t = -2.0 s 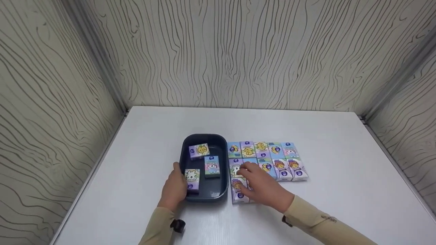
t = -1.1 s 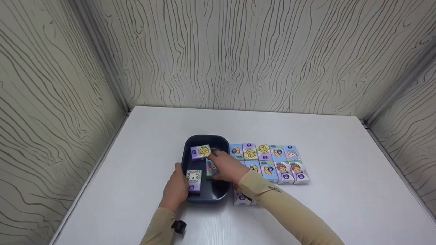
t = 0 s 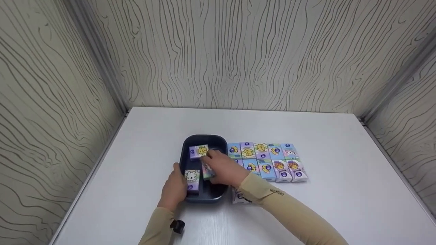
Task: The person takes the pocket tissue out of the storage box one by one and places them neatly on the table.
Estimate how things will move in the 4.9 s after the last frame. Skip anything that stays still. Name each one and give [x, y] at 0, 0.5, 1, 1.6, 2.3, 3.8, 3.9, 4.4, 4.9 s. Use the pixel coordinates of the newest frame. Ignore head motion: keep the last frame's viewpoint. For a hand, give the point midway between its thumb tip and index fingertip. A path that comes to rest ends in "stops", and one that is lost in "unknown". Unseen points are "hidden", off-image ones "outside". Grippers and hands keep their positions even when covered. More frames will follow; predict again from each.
blue and pink tissue pack: [208, 169] [222, 165] [265, 175] [275, 199] [271, 193] hidden hidden [274, 190] [274, 190]
right hand: [210, 175] [224, 171] [264, 183] [277, 207] [276, 204] [210, 163] stops

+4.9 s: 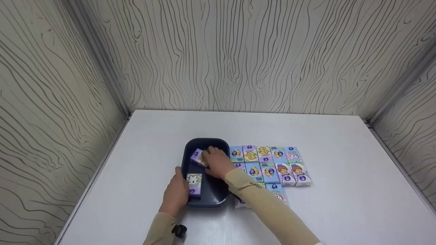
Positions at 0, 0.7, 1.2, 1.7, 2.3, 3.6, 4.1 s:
purple tissue pack with yellow chick: [200, 158] [200, 158] [232, 159] [281, 178] [305, 198] [292, 197] hidden
right hand: [209, 167] [210, 167] [239, 170] [287, 191] [311, 209] [293, 206] [279, 196]

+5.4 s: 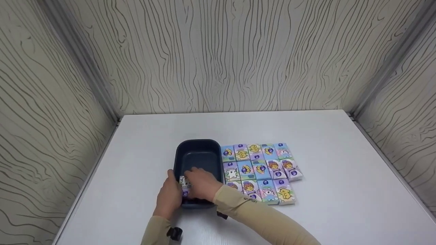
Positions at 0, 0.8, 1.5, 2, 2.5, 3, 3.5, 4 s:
purple tissue pack with white cat: [185, 186] [193, 177] [250, 166] [302, 181] [306, 196] [301, 190] stops
right hand: [193, 192] [202, 183] [255, 173] [306, 189] [311, 203] [307, 197] [307, 198] [307, 186]

